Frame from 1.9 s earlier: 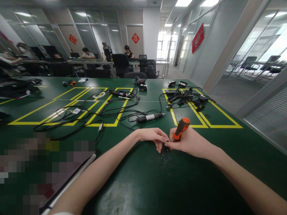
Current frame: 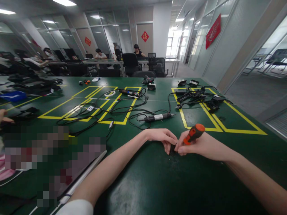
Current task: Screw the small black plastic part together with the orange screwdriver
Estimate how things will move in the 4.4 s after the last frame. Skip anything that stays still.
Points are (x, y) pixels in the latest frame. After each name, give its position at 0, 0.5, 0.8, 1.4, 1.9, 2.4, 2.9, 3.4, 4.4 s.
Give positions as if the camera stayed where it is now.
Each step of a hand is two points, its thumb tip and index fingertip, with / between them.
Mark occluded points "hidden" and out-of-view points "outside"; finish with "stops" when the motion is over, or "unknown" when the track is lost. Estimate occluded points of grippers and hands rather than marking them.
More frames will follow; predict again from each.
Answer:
orange and black screwdriver: (190, 138) (185, 133) (191, 138) (189, 135) (190, 135) (189, 134) (189, 133) (190, 134) (190, 136)
right hand: (178, 152)/(181, 150) (179, 149)/(177, 142) (180, 152)/(182, 148) (181, 150)/(181, 144) (181, 149)/(181, 142) (182, 147)/(177, 135) (183, 147)/(174, 131) (179, 143)/(173, 138) (175, 142)/(175, 141)

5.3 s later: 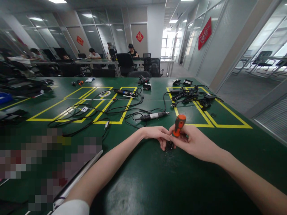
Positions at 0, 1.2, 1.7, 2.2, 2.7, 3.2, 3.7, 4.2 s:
orange and black screwdriver: (178, 129) (183, 132) (187, 135) (187, 135) (185, 133) (181, 130) (183, 132) (184, 131)

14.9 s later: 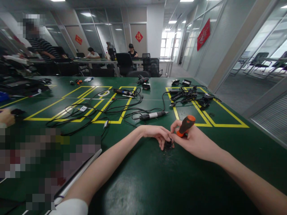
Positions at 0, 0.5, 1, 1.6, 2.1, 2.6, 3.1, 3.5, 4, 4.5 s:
orange and black screwdriver: (183, 129) (184, 131) (181, 128) (178, 128) (182, 134) (182, 131) (181, 132) (179, 137) (182, 135) (180, 135)
left hand: (169, 142)/(171, 143) (165, 149)/(172, 144) (166, 150)/(172, 146) (166, 151)/(174, 146) (169, 155)/(172, 148) (165, 146)/(167, 151) (170, 137)/(170, 144) stops
right hand: (172, 136)/(172, 136) (175, 140)/(172, 135) (172, 138)/(170, 134) (172, 139)/(172, 137) (175, 143)/(176, 138) (178, 141)/(176, 140) (177, 141)/(175, 142) (176, 142)/(174, 147) stops

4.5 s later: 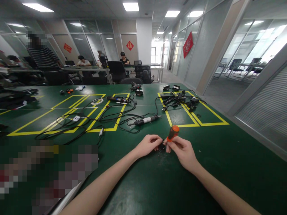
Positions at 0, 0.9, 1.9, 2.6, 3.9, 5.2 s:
left hand: (164, 141)/(163, 146) (158, 150)/(161, 144) (158, 158)/(162, 146) (159, 155)/(161, 148) stops
right hand: (167, 143)/(167, 147) (168, 141)/(167, 145) (169, 140)/(167, 140) stops

